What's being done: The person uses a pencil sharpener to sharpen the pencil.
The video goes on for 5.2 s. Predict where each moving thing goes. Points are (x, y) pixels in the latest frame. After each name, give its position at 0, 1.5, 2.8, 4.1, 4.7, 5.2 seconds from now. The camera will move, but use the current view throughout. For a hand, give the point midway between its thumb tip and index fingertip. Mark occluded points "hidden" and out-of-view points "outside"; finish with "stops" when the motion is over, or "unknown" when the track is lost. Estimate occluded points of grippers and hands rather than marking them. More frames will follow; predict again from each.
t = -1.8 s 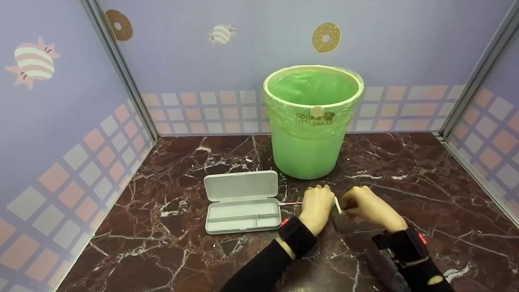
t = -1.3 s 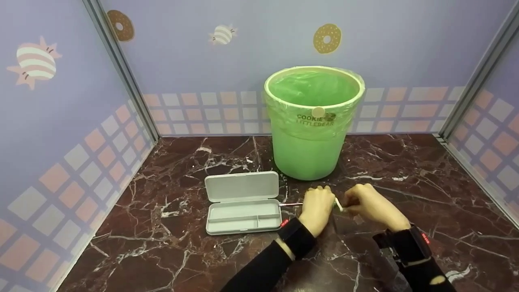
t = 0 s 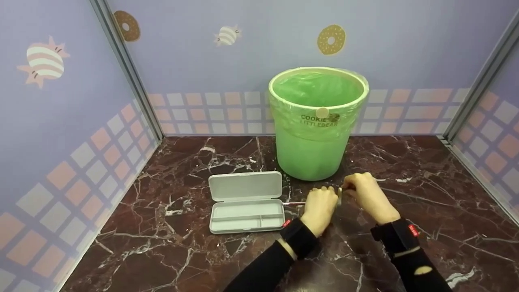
right hand: (340, 189) (339, 207) (342, 199) (337, 186) (336, 192) (335, 200)

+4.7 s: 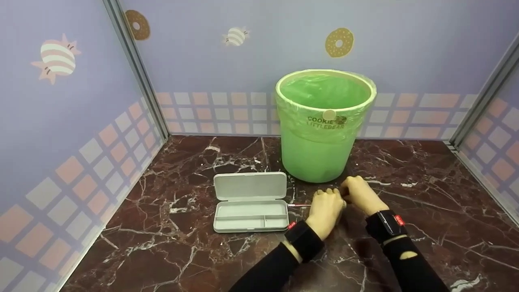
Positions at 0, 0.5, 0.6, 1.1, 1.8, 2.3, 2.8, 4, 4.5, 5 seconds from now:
right hand: (341, 194) (339, 202) (342, 205) (350, 216) (349, 215) (347, 202) (345, 190) (343, 205) (349, 217) (350, 216)

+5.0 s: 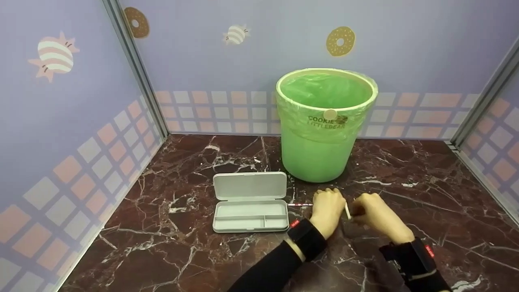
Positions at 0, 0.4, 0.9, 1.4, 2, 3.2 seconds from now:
right hand: (351, 217) (349, 215) (347, 207) (348, 205) (347, 198) (345, 188)

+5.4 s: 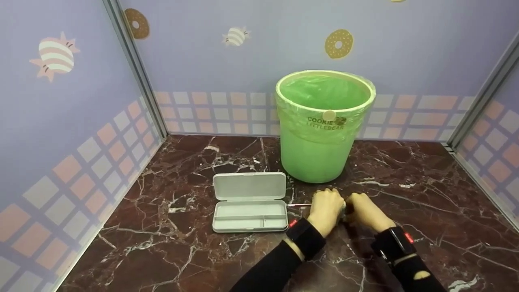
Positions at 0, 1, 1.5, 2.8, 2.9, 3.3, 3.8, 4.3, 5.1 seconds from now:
right hand: (346, 213) (346, 200) (346, 193) (344, 208) (345, 211) (349, 219) (349, 214) (346, 207) (344, 188)

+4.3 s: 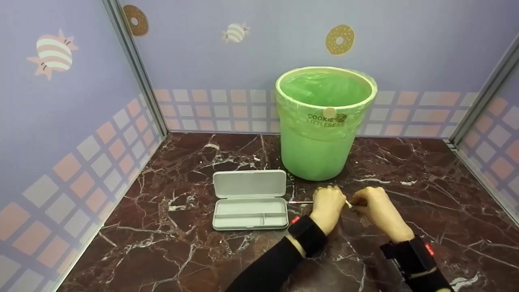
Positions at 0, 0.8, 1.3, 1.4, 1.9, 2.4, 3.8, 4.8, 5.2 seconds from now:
right hand: (346, 205) (345, 185) (344, 187) (344, 187) (345, 193) (344, 205) (349, 208) (345, 185) (342, 189)

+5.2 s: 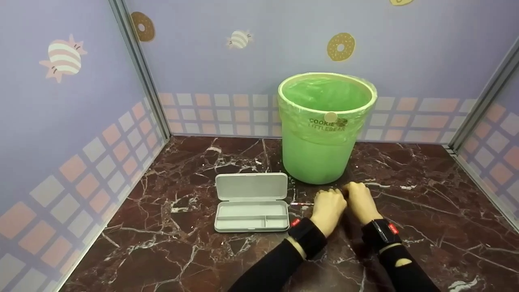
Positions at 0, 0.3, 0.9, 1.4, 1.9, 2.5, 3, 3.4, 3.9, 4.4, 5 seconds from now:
right hand: (342, 193) (343, 197) (347, 216) (352, 218) (350, 210) (348, 192) (347, 189) (345, 191) (345, 196) unknown

